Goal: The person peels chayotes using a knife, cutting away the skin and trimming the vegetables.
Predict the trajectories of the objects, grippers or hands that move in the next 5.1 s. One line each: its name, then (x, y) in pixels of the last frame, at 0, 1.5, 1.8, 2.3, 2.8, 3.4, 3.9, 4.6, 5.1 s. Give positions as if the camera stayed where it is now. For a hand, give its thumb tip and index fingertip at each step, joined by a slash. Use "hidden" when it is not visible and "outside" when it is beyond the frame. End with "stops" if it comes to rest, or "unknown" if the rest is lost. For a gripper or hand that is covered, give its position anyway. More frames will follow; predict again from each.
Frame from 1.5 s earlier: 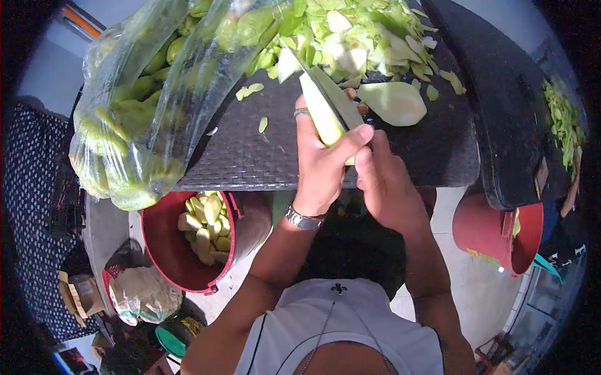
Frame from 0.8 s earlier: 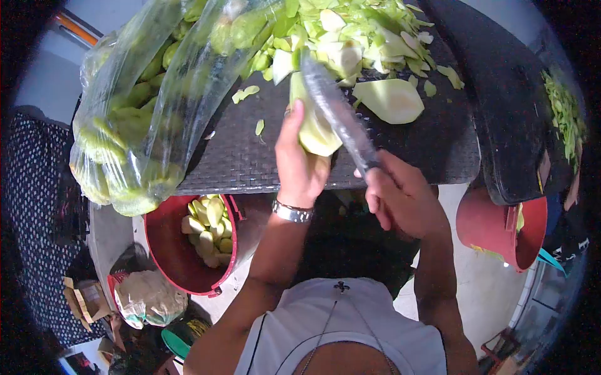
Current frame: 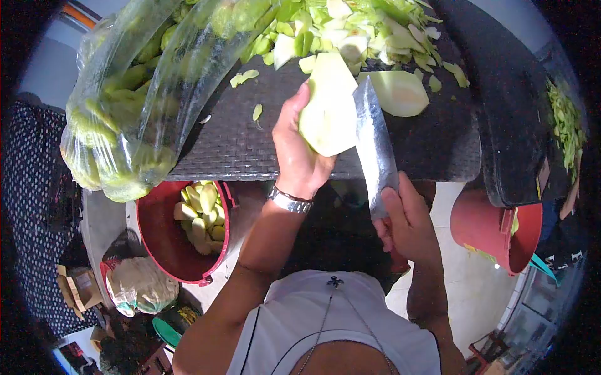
large knife with red handle: (379, 169) (362, 151) (355, 166) (357, 160) (376, 152) (378, 84) (365, 35) (379, 40) (390, 43)
peeled chayote half: (329, 105) (311, 99) (322, 98) (337, 114) (337, 121) (342, 120) (331, 97) (307, 88) (294, 88)
left hand: (297, 87)/(327, 78) (293, 79)/(308, 62) (292, 76)/(317, 64) (323, 91)/(326, 72) (334, 103)/(339, 80) (334, 92)/(350, 89) (316, 55)/(336, 55) (281, 62)/(318, 60) (265, 68)/(301, 56)
right hand: (384, 190)/(382, 198) (371, 163)/(367, 176) (361, 179)/(351, 188) (365, 161)/(345, 162) (390, 158)/(378, 159) (354, 146)/(381, 115) (344, 73)/(373, 41) (322, 17)/outside (399, 58)/(394, 55)

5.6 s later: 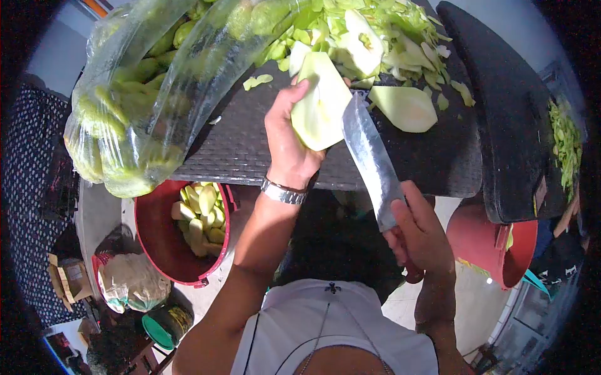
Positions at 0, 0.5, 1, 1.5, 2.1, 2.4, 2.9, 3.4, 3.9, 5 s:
large knife with red handle: (378, 178) (377, 176) (376, 161) (354, 182) (355, 165) (391, 112) (376, 145) (375, 161) (375, 157) (367, 158)
peeled chayote half: (320, 103) (345, 121) (343, 130) (329, 114) (337, 117) (317, 86) (301, 89) (311, 98) (333, 118) (346, 126)
left hand: (298, 82)/(328, 70) (332, 101)/(365, 96) (324, 105)/(365, 99) (288, 94)/(324, 77) (334, 114)/(336, 86) (305, 67)/(322, 57) (268, 66)/(302, 52) (289, 74)/(319, 65) (314, 97)/(337, 91) (334, 112)/(359, 102)
right hand: (394, 203)/(391, 209) (385, 196)/(377, 202) (389, 181)/(371, 178) (373, 222)/(370, 193) (370, 200)/(368, 174) (410, 111)/(382, 124) (390, 166)/(375, 173) (387, 182)/(375, 193) (383, 171)/(370, 189) (369, 167)/(351, 184)

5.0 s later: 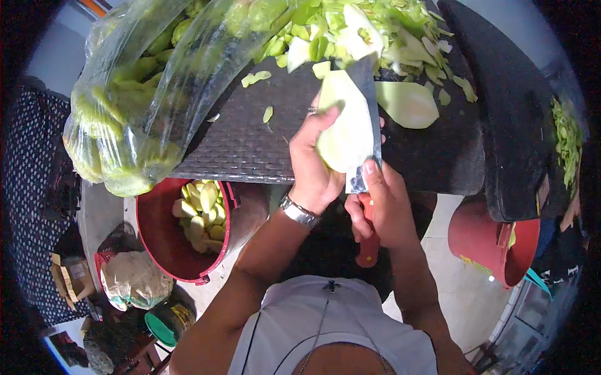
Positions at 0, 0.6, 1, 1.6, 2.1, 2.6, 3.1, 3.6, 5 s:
large knife with red handle: (366, 155) (358, 163) (361, 164) (345, 153) (352, 126) (346, 30) (324, 140) (326, 134) (346, 89)
peeled chayote half: (344, 122) (333, 118) (330, 121) (321, 112) (332, 104) (321, 107) (336, 119) (333, 134) (302, 124)
left hand: (331, 108)/(358, 97) (311, 104)/(334, 91) (324, 112)/(315, 83) (303, 99)/(296, 73) (339, 116)/(330, 86) (291, 85)/(327, 75) (329, 165)/(331, 93) (320, 177)/(338, 101) (260, 107)/(304, 91)
right hand: (368, 164)/(350, 181) (372, 153)/(352, 180) (378, 154)/(360, 180) (363, 146)/(339, 172) (373, 117)/(351, 142) (340, 62)/(367, 59) (358, 162)/(365, 95) (362, 149)/(367, 89) (361, 118)/(380, 99)

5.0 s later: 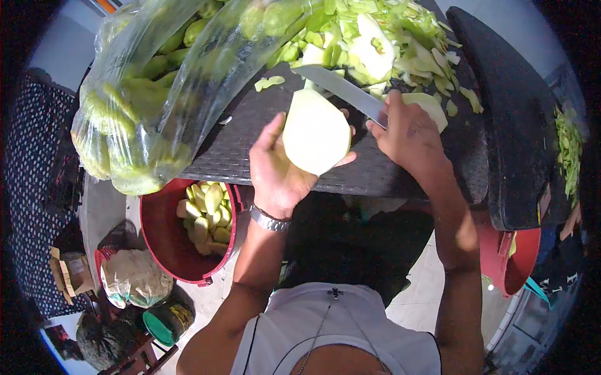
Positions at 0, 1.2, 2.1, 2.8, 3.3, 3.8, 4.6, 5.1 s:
large knife with red handle: (359, 97) (343, 102) (341, 92) (404, 66) (441, 51) (334, 170) (350, 146) (341, 86)
peeled chayote half: (316, 131) (300, 143) (295, 144) (294, 145) (306, 143) (334, 126) (347, 144) (297, 137)
left hand: (276, 112)/(319, 98) (262, 124)/(302, 107) (252, 130)/(296, 107) (250, 132)/(295, 108) (266, 118)/(314, 101) (282, 108)/(333, 87) (313, 126)/(350, 107) (263, 114)/(309, 103)
right hand: (372, 127)/(391, 109) (368, 128)/(382, 114) (372, 112)/(377, 90) (416, 90)/(435, 69) (447, 71)/(467, 77) (359, 211)/(365, 208) (365, 183)/(375, 178) (348, 122)/(365, 116)

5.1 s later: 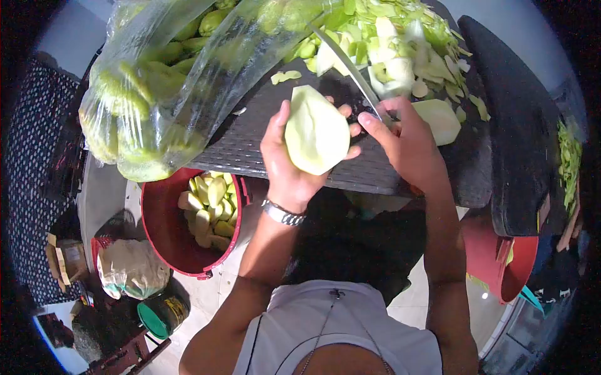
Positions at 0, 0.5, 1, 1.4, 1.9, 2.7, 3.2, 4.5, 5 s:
large knife with red handle: (362, 84) (469, 82) (441, 92) (439, 91) (398, 103) (389, 94) (407, 51) (431, 168) (425, 186)
peeled chayote half: (316, 130) (197, 213) hidden hidden hidden hidden hidden hidden hidden
peeled chayote half: (434, 121) (434, 121) (441, 122) (436, 126) (419, 116) (370, 143) (350, 116) (413, 122) (405, 109)
left hand: (284, 105)/(330, 98) (197, 211)/(182, 194) (425, 134)/(413, 95) (422, 145)/(423, 103) (428, 110)/(432, 90) (374, 164)/(376, 124) (298, 83)/(353, 77) (377, 91)/(413, 90) (368, 78)/(401, 76)
right hand: (367, 119)/(382, 115) (466, 117)/(476, 117) (438, 125)/(442, 137) (435, 126)/(437, 132) (417, 142)/(441, 86) (414, 125)/(422, 95) (429, 62)/(431, 54) (434, 192)/(449, 152) (430, 212)/(441, 172)

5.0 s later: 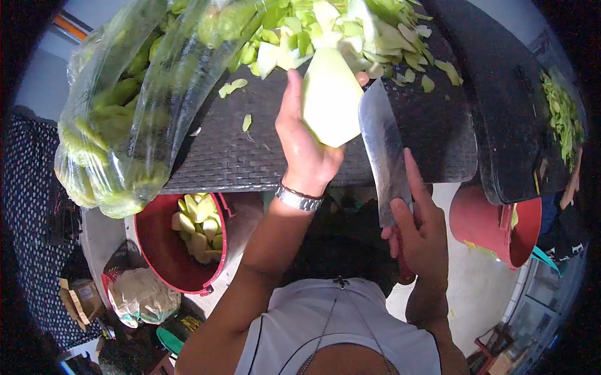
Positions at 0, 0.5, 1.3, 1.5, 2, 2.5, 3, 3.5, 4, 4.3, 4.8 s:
large knife with red handle: (389, 173) (388, 173) (427, 145) (430, 163) (365, 164) (329, 175) (331, 142) (329, 104) (287, 70) (269, 72) (357, 42)
peeled chayote half: (332, 97) (346, 108) (324, 116) (316, 115) (313, 111) (317, 114) (332, 130) (280, 100) (262, 103) (268, 104) (272, 105)
left hand: (293, 72)/(335, 59) (296, 77)/(357, 68) (282, 102)/(328, 79) (273, 102)/(322, 76) (260, 98)/(316, 69) (259, 98)/(321, 81) (278, 117)/(331, 96) (243, 85)/(281, 68) (228, 88)/(261, 72) (253, 96)/(275, 81) (243, 98)/(269, 76)
right hand: (399, 202)/(406, 154) (400, 201)/(406, 154) (403, 172)/(414, 155) (426, 162)/(397, 146) (364, 199)/(385, 172) (342, 209)/(368, 189) (347, 180)/(366, 169) (360, 96)/(328, 154) (286, 137)/(319, 110) (292, 114)/(310, 102) (303, 94)/(306, 93)

